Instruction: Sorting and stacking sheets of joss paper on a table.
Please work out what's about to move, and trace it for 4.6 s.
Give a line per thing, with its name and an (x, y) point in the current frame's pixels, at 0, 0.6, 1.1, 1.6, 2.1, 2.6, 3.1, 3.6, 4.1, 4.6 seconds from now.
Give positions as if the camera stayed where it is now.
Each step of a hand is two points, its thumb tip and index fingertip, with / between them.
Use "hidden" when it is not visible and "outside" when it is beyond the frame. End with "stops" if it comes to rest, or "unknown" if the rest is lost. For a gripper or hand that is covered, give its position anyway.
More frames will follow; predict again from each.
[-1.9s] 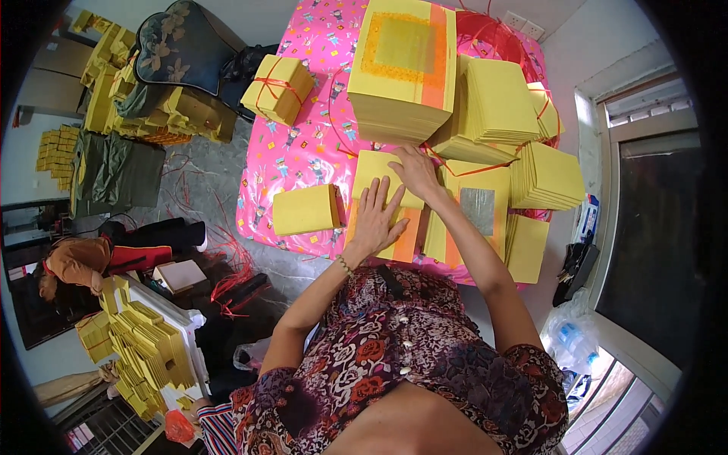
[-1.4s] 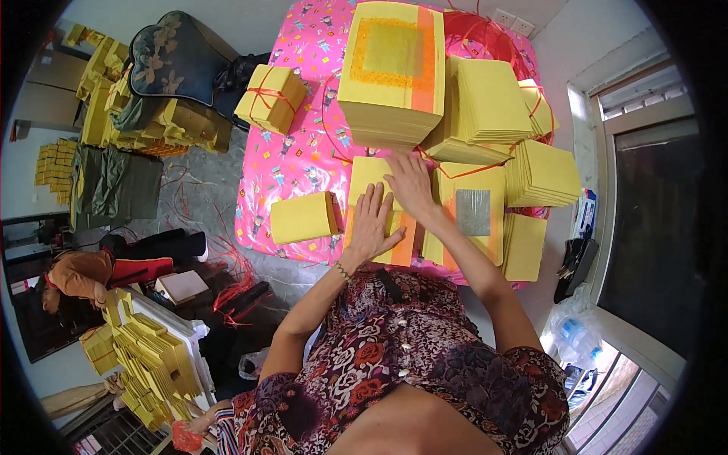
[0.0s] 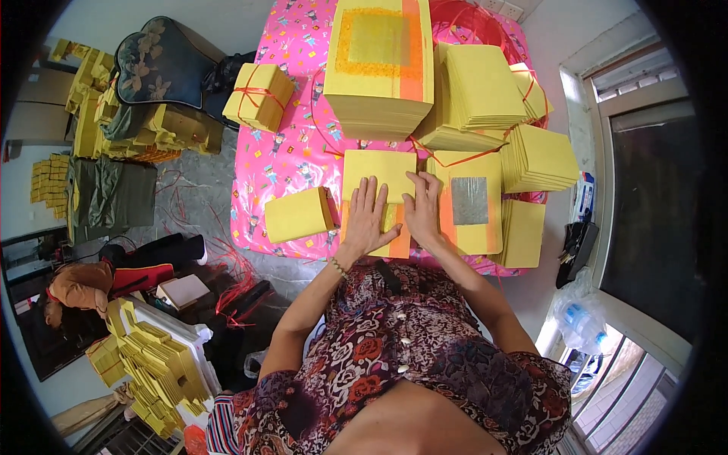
yellow joss paper with gold foil: (380, 176) (380, 176) (379, 175) (380, 175) (381, 173) (381, 174) (379, 170) (353, 176) (295, 209) (299, 211)
left hand: (400, 227)/(382, 184) (400, 226)/(384, 183) (400, 227)/(384, 183) (395, 230)/(384, 184) (379, 225)/(364, 182) (367, 210)/(345, 187) (372, 188)/(346, 186) (348, 191)/(321, 190) (291, 225)/(275, 226) (297, 225)/(274, 232)
right hand: (408, 197)/(410, 175) (406, 196)/(410, 173) (389, 206)/(393, 199) (388, 207)/(394, 203) (383, 202)/(393, 199) (390, 205)/(393, 190) (391, 202)/(395, 191) (394, 203)/(395, 183) (408, 217)/(407, 201) (408, 220)/(405, 204)

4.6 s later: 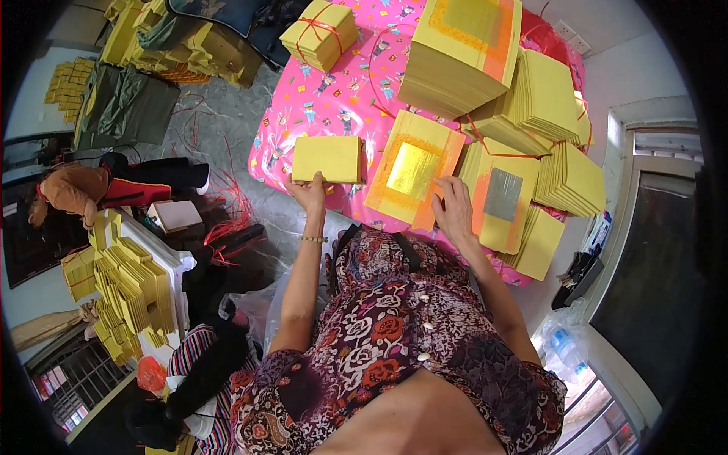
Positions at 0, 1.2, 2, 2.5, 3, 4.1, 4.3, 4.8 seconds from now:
yellow joss paper with gold foil: (414, 169) (414, 169) (435, 179) (437, 180) (437, 179) (461, 149) (452, 141) (452, 133)
left hand: (319, 172)/(293, 172) (308, 175)/(276, 178) (392, 219)/(397, 205) (396, 215)/(397, 207) (396, 213)/(395, 206) (415, 198)/(426, 171) (427, 199)/(436, 165) (429, 195)/(433, 155)
right hand: (437, 197)/(439, 180) (413, 227)/(416, 209) (420, 229)/(423, 219) (426, 225)/(428, 221) (428, 222)/(429, 222) (446, 157)/(450, 152) (447, 141)/(452, 133) (424, 133)/(430, 117)

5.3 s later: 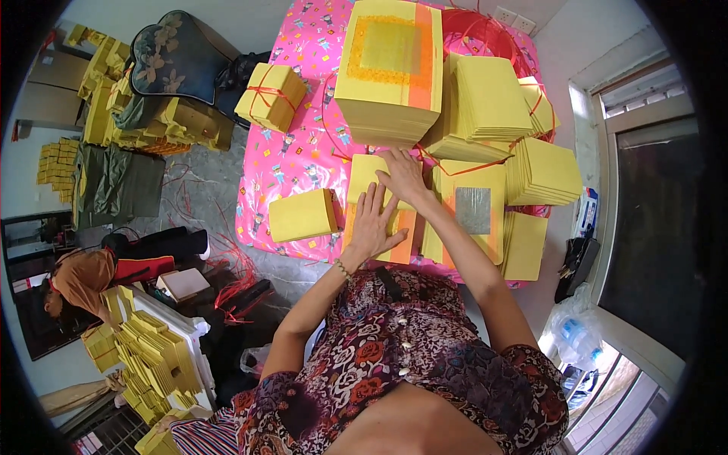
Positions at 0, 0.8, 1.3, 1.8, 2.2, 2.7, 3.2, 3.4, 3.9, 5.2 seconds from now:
yellow joss paper with gold foil: (383, 181) (383, 182) (383, 181) (384, 182) (386, 180) (386, 182) (385, 182) (386, 180) (386, 181) (295, 216)
right hand: (379, 173)/(383, 154) (379, 173)/(385, 154) (379, 172)/(385, 154) (392, 206)/(391, 179) (393, 236)/(395, 202) unknown

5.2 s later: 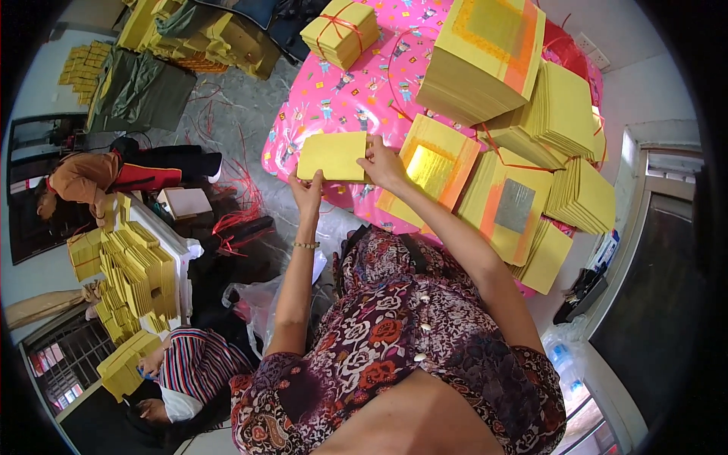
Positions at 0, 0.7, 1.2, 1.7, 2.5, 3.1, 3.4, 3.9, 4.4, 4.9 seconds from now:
yellow joss paper with gold foil: (429, 172) (429, 172) (429, 172) (429, 172) (428, 172) (428, 171) (430, 170) (436, 164) (436, 149) (434, 148)
left hand: (318, 170)/(300, 165) (328, 173)/(308, 167) (328, 173)/(301, 165) (356, 181)/(344, 159) (402, 211)/(406, 198) (400, 212)/(403, 199) (403, 212)/(405, 198) (424, 187)/(435, 166) (439, 196)/(447, 161) (439, 197)/(445, 164)
right hand: (359, 161)/(369, 140) (364, 164)/(378, 144) (418, 206)/(422, 193) (423, 229)/(427, 217) (427, 210)/(434, 213) (427, 209)/(436, 213) (428, 208)/(436, 211) (453, 173)/(455, 173) (459, 137)/(463, 132) (436, 133)/(440, 124)

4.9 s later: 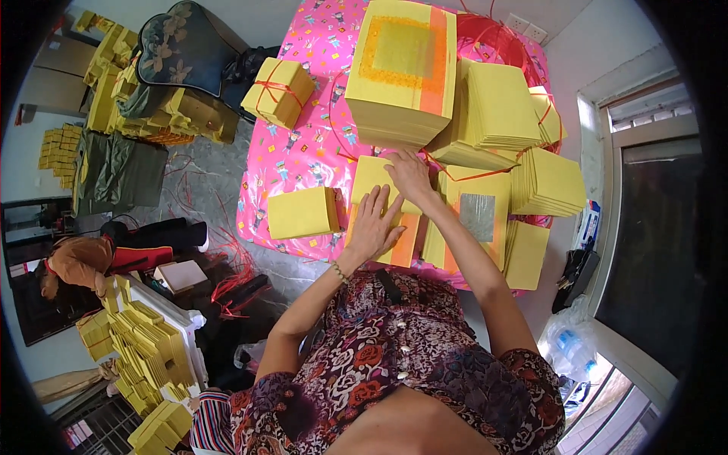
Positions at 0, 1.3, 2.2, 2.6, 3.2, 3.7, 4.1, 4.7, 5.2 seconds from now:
yellow joss paper with gold foil: (387, 183) (387, 185) (390, 183) (391, 183) (393, 183) (390, 183) (390, 182) (362, 179) (300, 207)
left hand: (403, 228)/(401, 195) (405, 231)/(396, 195) (403, 235)/(398, 194) (395, 234)/(387, 194) (384, 230)/(379, 195) (376, 223)/(368, 193) (379, 203)/(356, 194) (338, 194)/(327, 182) (284, 224)/(271, 218)
right hand: (387, 167)/(390, 157) (385, 169)/(388, 161) (404, 239)/(404, 206) (395, 252)/(404, 206) (385, 246)/(397, 203) (397, 225)/(397, 199) (405, 212)/(399, 195) (393, 193)/(401, 168) (325, 205)/(329, 180)

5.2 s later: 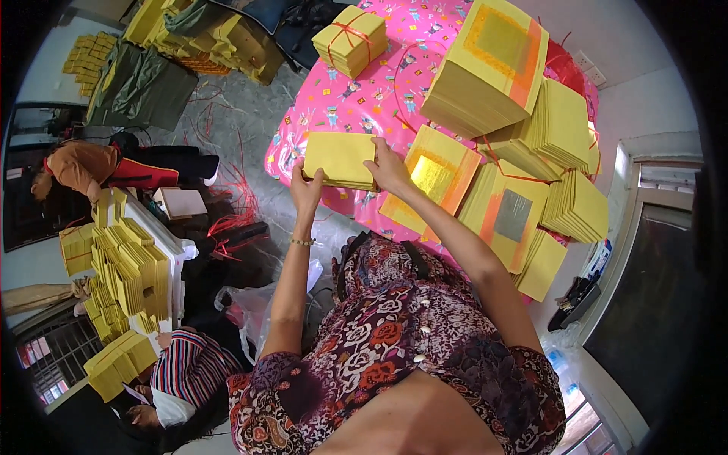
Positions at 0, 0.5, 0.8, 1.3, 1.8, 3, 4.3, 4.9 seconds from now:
yellow joss paper with gold foil: (430, 179) (430, 179) (430, 179) (430, 179) (430, 179) (430, 179) (442, 186) (444, 185)
left hand: (317, 169)/(305, 160) (324, 175)/(313, 168) (324, 178)/(306, 168) (338, 162)/(335, 158) (331, 169)/(327, 166) (330, 166)/(326, 165) (396, 223)/(403, 205) (405, 219)/(409, 212)
right hand: (367, 162)/(378, 139) (367, 171)/(376, 146) (367, 174)/(376, 148) (365, 166)/(382, 160) (358, 169)/(372, 152) (353, 163)/(356, 165) (422, 240)/(428, 222) (430, 224)/(435, 225)

